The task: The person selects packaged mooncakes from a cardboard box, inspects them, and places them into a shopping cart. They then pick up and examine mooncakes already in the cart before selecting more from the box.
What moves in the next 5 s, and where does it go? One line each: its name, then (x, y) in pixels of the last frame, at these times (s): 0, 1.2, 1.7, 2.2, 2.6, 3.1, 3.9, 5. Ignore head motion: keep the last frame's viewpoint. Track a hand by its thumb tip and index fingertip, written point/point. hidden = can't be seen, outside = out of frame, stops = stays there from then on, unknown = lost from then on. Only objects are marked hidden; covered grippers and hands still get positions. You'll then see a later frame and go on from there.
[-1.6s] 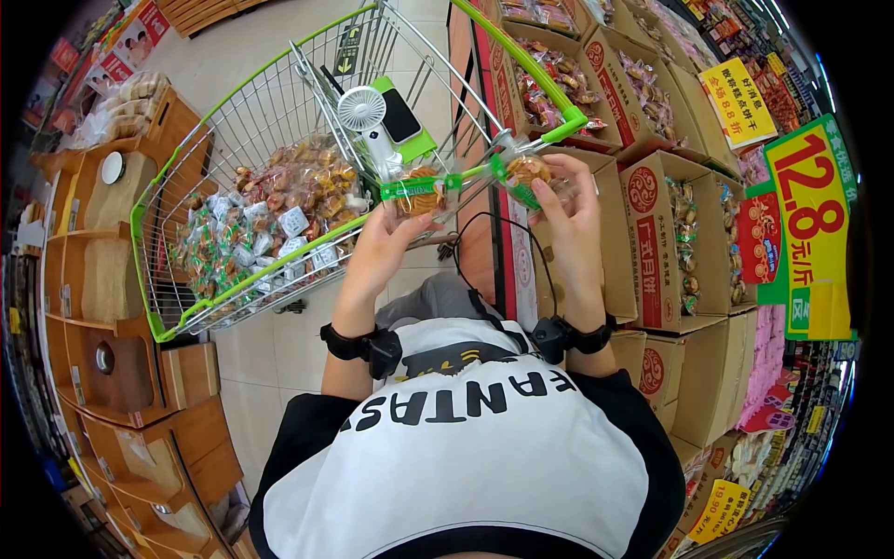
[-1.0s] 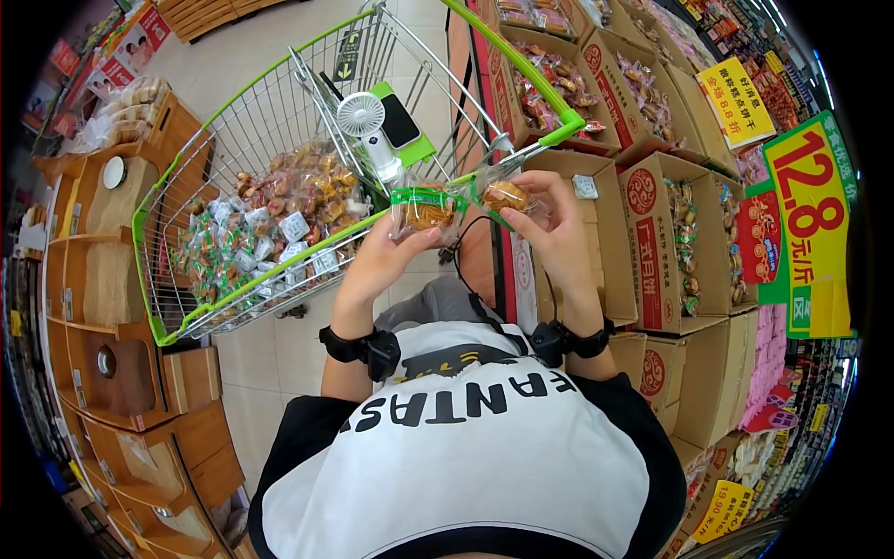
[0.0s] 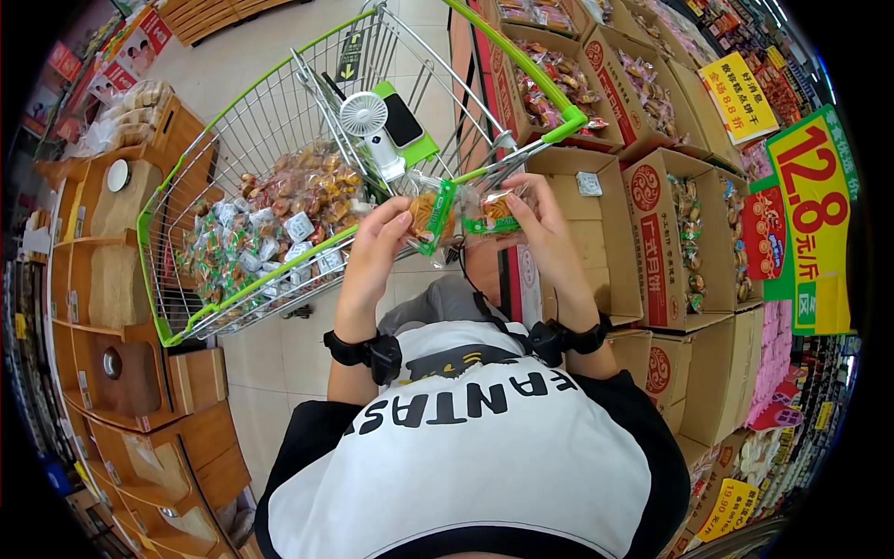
mooncake in green and clear wrapper: (427, 214) (427, 233) (301, 221) (258, 275) (208, 284) hidden hidden hidden
mooncake in green and clear wrapper: (497, 211) (453, 230) (311, 206) (260, 265) (209, 274) hidden hidden hidden
left hand: (402, 210)/(413, 201) (435, 232)/(432, 204) (304, 236)/(287, 204) (244, 286)/(251, 280) (200, 298)/(204, 291) (226, 301)/(227, 291) (283, 264)/(286, 254) (517, 199)/(524, 198)
right hand: (512, 193)/(505, 182) (449, 251)/(457, 193) (311, 228)/(315, 158) (256, 262)/(264, 243) (204, 263)/(208, 236) (253, 269)/(244, 259) (346, 273)/(331, 267) (688, 165)/(680, 149)

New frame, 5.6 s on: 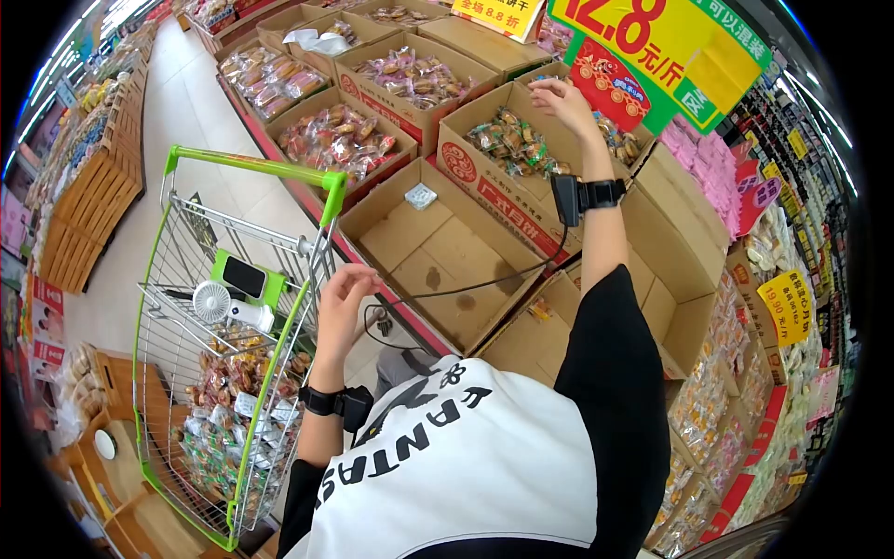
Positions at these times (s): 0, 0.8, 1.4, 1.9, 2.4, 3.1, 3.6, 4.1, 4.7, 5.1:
mooncake in green and clear wrapper: hidden hidden hidden hidden (484, 117) (354, 135) (244, 320) (239, 339) (248, 359) (257, 357)
mooncake in green and clear wrapper: hidden hidden hidden hidden hidden (383, 93) (246, 298) (248, 312) (268, 318) (275, 317)
left hand: (367, 276)/(373, 271) (371, 267)/(377, 261) (362, 268)/(370, 262) (361, 270)/(370, 263) (360, 269)/(369, 263) (333, 275)/(349, 247) (257, 331)/(234, 298) (237, 361)/(220, 332) (242, 372)/(227, 343) (249, 370)/(237, 344)
right hand: (537, 85)/(530, 82) (489, 127)/(505, 129) (476, 138)/(491, 134) (476, 142)/(485, 137) (481, 127)/(494, 118) (378, 140)/(369, 109) (263, 313)/(246, 315) (271, 332)/(239, 338) (275, 327)/(246, 288) (271, 296)/(253, 289)

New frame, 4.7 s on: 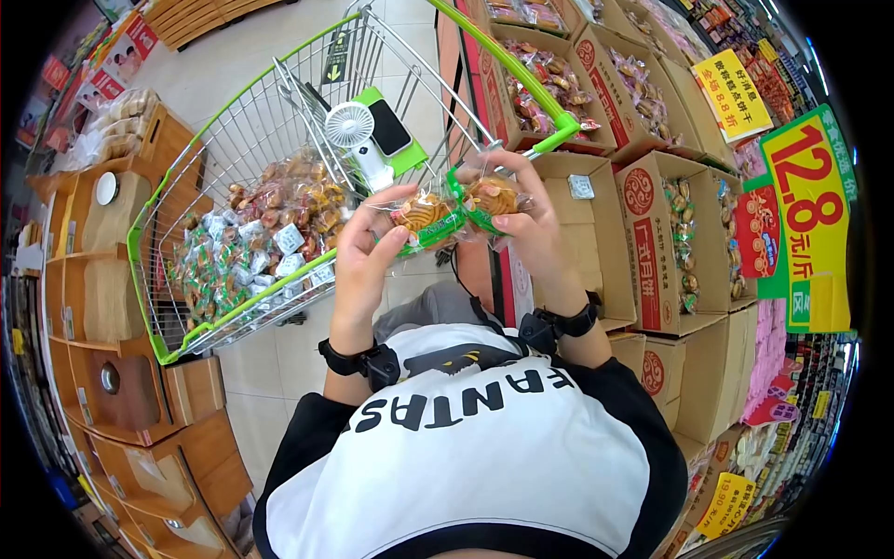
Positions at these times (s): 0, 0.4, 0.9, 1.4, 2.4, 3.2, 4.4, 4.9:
mooncake in green and clear wrapper: (422, 217) (429, 221) (431, 217) (443, 223) (434, 230) (264, 271) hidden hidden
mooncake in green and clear wrapper: (493, 197) (495, 202) (503, 196) (495, 196) (436, 205) (267, 257) hidden hidden
left hand: (407, 224)/(404, 182) (412, 229)/(410, 191) (416, 230)/(413, 191) (422, 234)/(414, 202) (419, 246)/(406, 213) (260, 285)/(250, 278) (225, 302)/(225, 286) (269, 268)/(276, 259)
right hand: (498, 212)/(489, 151) (516, 181)/(490, 157) (523, 186)/(503, 162) (506, 200)/(489, 170) (441, 259)/(435, 182) (268, 264)/(267, 226) (248, 291)/(239, 265) (321, 298)/(305, 286)

